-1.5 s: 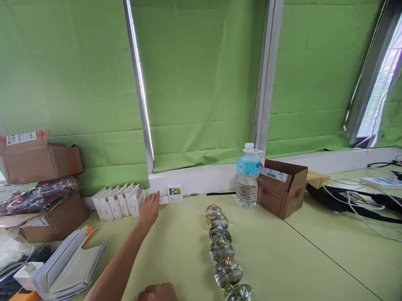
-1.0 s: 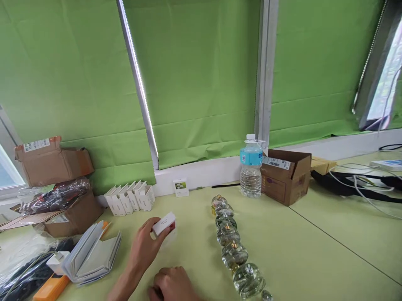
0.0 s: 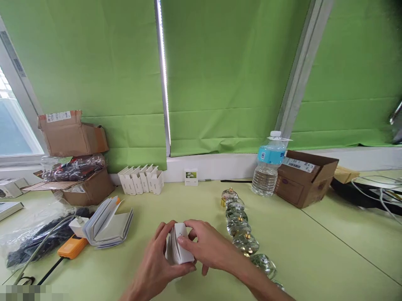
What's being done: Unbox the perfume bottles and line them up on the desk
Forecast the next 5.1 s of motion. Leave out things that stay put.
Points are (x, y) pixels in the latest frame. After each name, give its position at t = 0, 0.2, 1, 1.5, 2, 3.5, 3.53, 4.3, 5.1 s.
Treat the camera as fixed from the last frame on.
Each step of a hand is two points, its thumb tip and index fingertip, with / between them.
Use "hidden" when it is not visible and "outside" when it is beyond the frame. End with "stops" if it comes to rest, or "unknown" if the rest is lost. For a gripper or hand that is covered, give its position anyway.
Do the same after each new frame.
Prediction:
white perfume box: (178, 247) (183, 248) (187, 251) (178, 247) (181, 246) (183, 253) (183, 254) (182, 253) (167, 237)
gold perfume cap: hidden hidden hidden hidden hidden hidden hidden (191, 247) (208, 226)
left hand: (191, 264)/(179, 225) (194, 266)/(180, 227) (191, 266)/(177, 231) (189, 259)/(173, 227) (189, 259)/(172, 227) (194, 271)/(187, 231) (193, 270)/(186, 230) (191, 270)/(187, 231) (176, 248)/(167, 219)
right hand: (183, 238)/(182, 238) (187, 242)/(185, 242) (197, 246)/(185, 225) (186, 237)/(177, 223) (189, 240)/(190, 252) (191, 260)/(196, 258) (190, 261)/(196, 257) (187, 261)/(193, 255) (208, 240)/(213, 236)

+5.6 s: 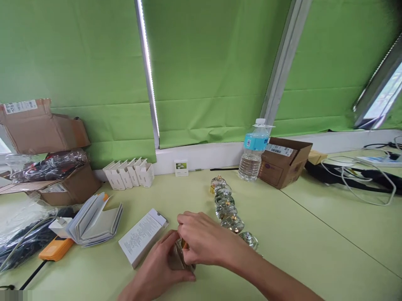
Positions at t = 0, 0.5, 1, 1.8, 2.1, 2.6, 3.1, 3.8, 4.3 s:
pinkish glass perfume bottle: (184, 256) (180, 258) (181, 258) (183, 272) (192, 275) (228, 281) (259, 275) stops
gold perfume cap: (185, 244) (183, 244) (184, 243) (189, 242) (205, 216) (258, 229) outside outside outside
left hand: (193, 278)/(188, 247) (198, 280)/(188, 242) (199, 280)/(188, 244) (185, 281)/(185, 269) (194, 288)/(192, 269) (235, 295)/(229, 285) (261, 286)/(259, 271) (212, 260)/(208, 259) (214, 267)/(211, 265)
right hand: (188, 252)/(192, 249) (188, 250)/(185, 251) (191, 249)/(189, 252) (191, 265)/(186, 259) (208, 226)/(199, 225) (252, 240)/(240, 234) outside outside/(249, 289) outside

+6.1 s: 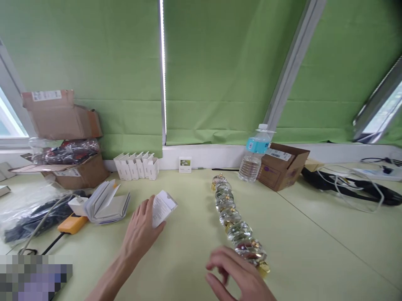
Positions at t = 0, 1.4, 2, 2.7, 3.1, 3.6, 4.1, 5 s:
white perfume box: (158, 209) (163, 223) stops
white paper sheets: hidden (186, 212) (165, 210) (170, 207) (130, 190) (112, 193) (109, 197) (105, 191)
left hand: (159, 219)/(155, 197) (183, 243)/(173, 202) (153, 204)/(143, 202) (164, 213)/(159, 199) (126, 195)/(121, 189) (108, 200)/(99, 188) (99, 206)/(100, 190) (107, 205)/(106, 198)
right hand: (211, 275)/(208, 276) (204, 198)/(196, 200) (185, 217)/(182, 223) (191, 208)/(188, 201) (189, 213)/(186, 205) (186, 215)/(184, 209) (184, 219)/(179, 217) (182, 224)/(176, 226)

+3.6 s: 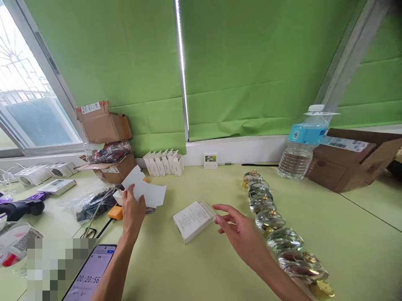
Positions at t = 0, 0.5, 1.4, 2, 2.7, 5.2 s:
white perfume box: (193, 221) (193, 221) (193, 221) (195, 219) (191, 198) (184, 164)
white perfume box: (210, 161) (210, 161) (210, 161) (210, 161) (210, 161) (210, 193)
left hand: (142, 195)/(134, 184) (135, 199)/(135, 186) (142, 199)/(141, 193) (193, 223)/(185, 201) (188, 209)/(180, 196) (207, 194)/(206, 188)
right hand: (217, 215)/(214, 208) (215, 219)/(209, 216) (213, 223)/(206, 225) (211, 234)/(205, 227) (208, 246)/(199, 237) (199, 237)/(196, 233)

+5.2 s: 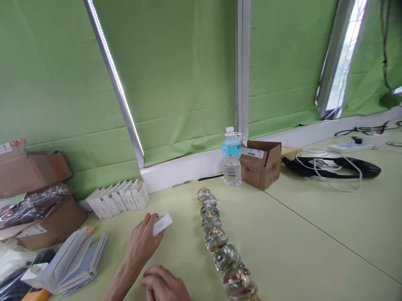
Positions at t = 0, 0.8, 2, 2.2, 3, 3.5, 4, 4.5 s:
white perfume box: (161, 225) (144, 274) (149, 294) (149, 286) (141, 282) (147, 284) (148, 286) (150, 292)
left hand: (159, 228)/(159, 219) outside/(157, 246) outside/(162, 270) outside/(159, 267) (162, 295)/(153, 263) (166, 298)/(156, 261) outside/(158, 263) outside/(165, 269)
right hand: (145, 295)/(141, 291) (156, 256)/(154, 248) (165, 287)/(160, 260) (167, 271)/(161, 256) (158, 270)/(149, 272) (163, 274)/(155, 288) (171, 300)/outside outside

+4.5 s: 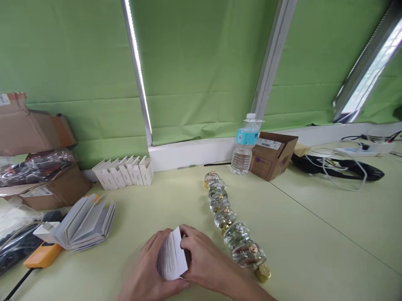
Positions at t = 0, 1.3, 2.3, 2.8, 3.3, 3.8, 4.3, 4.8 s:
white perfume box: (172, 255) (166, 258) (127, 249) stops
clear greenish glass perfume bottle: hidden hidden (180, 242) (171, 255) (172, 242) (172, 242) (169, 251) (169, 251)
silver perfume cap: hidden (182, 245) (191, 234) (182, 242) (194, 232) (193, 242) hidden hidden
left hand: (183, 282)/(181, 238) (171, 281)/(173, 235) (182, 264)/(173, 230) (175, 259)/(180, 237) (175, 248)/(173, 239) (173, 248)/(173, 241) (174, 256)/(178, 239) (176, 254)/(179, 241)
right hand: (178, 274)/(181, 270) (181, 256)/(179, 255) (191, 238)/(194, 243) (181, 246)/(178, 243) (199, 238)/(194, 237) (190, 246)/(193, 242) (175, 240)/(173, 248) (175, 241)/(171, 250)

